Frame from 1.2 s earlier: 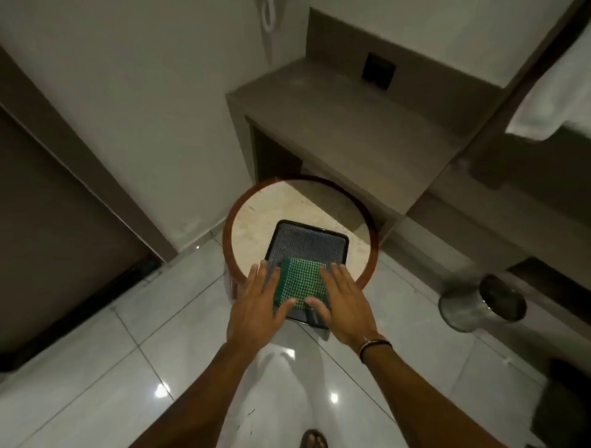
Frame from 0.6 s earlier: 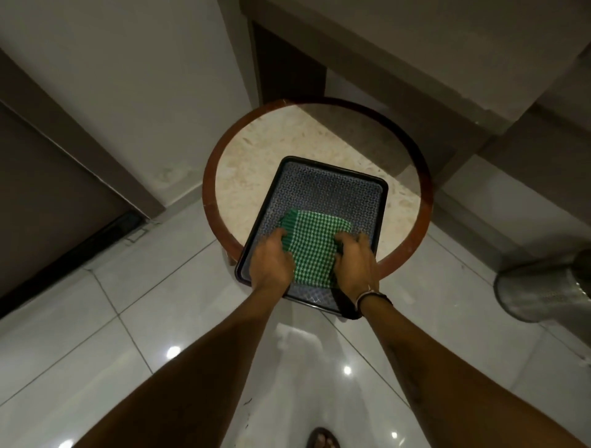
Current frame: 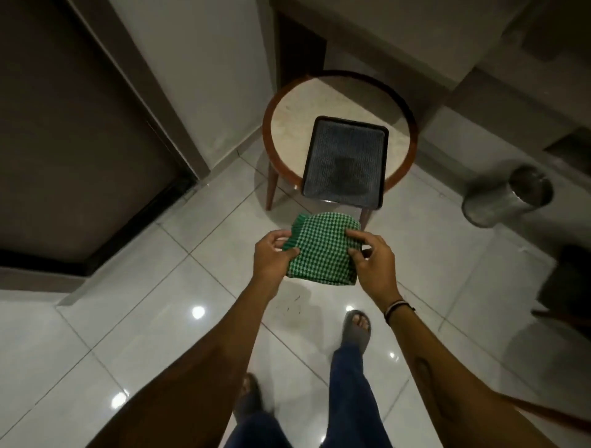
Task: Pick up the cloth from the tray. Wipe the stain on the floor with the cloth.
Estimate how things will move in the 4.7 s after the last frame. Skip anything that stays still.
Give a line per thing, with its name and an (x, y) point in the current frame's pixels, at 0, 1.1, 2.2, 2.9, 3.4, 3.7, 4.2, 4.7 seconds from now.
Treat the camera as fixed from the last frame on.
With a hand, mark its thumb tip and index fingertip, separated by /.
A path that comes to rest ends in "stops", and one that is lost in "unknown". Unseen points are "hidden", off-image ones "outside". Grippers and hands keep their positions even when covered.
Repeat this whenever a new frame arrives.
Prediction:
green checkered cloth: (322, 248) (291, 380) (312, 350) (308, 343) (302, 332) (316, 344) (313, 331) (307, 325)
left hand: (297, 254)/(292, 236) (273, 383)/(273, 377) (275, 352)/(267, 333) (275, 352)/(268, 333) (275, 352)/(267, 333) (268, 343)/(252, 320) (269, 346)/(249, 317) (268, 350)/(249, 317)
right hand: (353, 251)/(349, 235) (309, 381)/(311, 378) (299, 355)/(311, 338) (298, 342)/(309, 329) (289, 333)/(298, 318) (305, 340)/(319, 329) (302, 330)/(314, 317) (296, 322)/(309, 311)

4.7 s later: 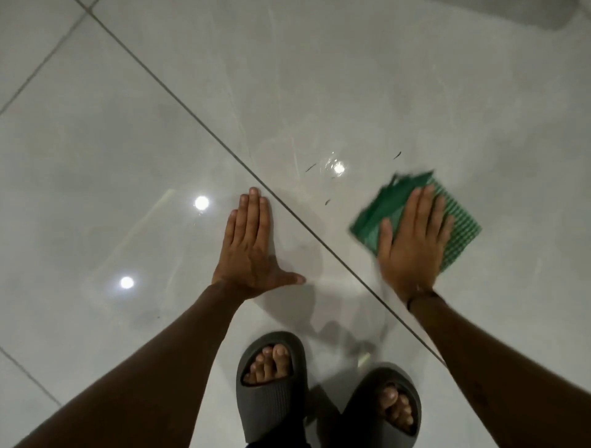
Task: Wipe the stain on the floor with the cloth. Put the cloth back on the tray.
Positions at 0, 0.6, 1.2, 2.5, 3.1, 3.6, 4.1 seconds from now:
green checkered cloth: (415, 226) (380, 161) (341, 172) (414, 296) outside hidden hidden
left hand: (309, 278)/(261, 196) (310, 279)/(261, 197) (309, 279)/(263, 198) (392, 273)/(370, 243) (558, 210)/(488, 204) unknown
right hand: (387, 217)/(423, 190) (347, 153)/(382, 123) (305, 179)/(319, 137) (390, 303)/(415, 268) outside unknown

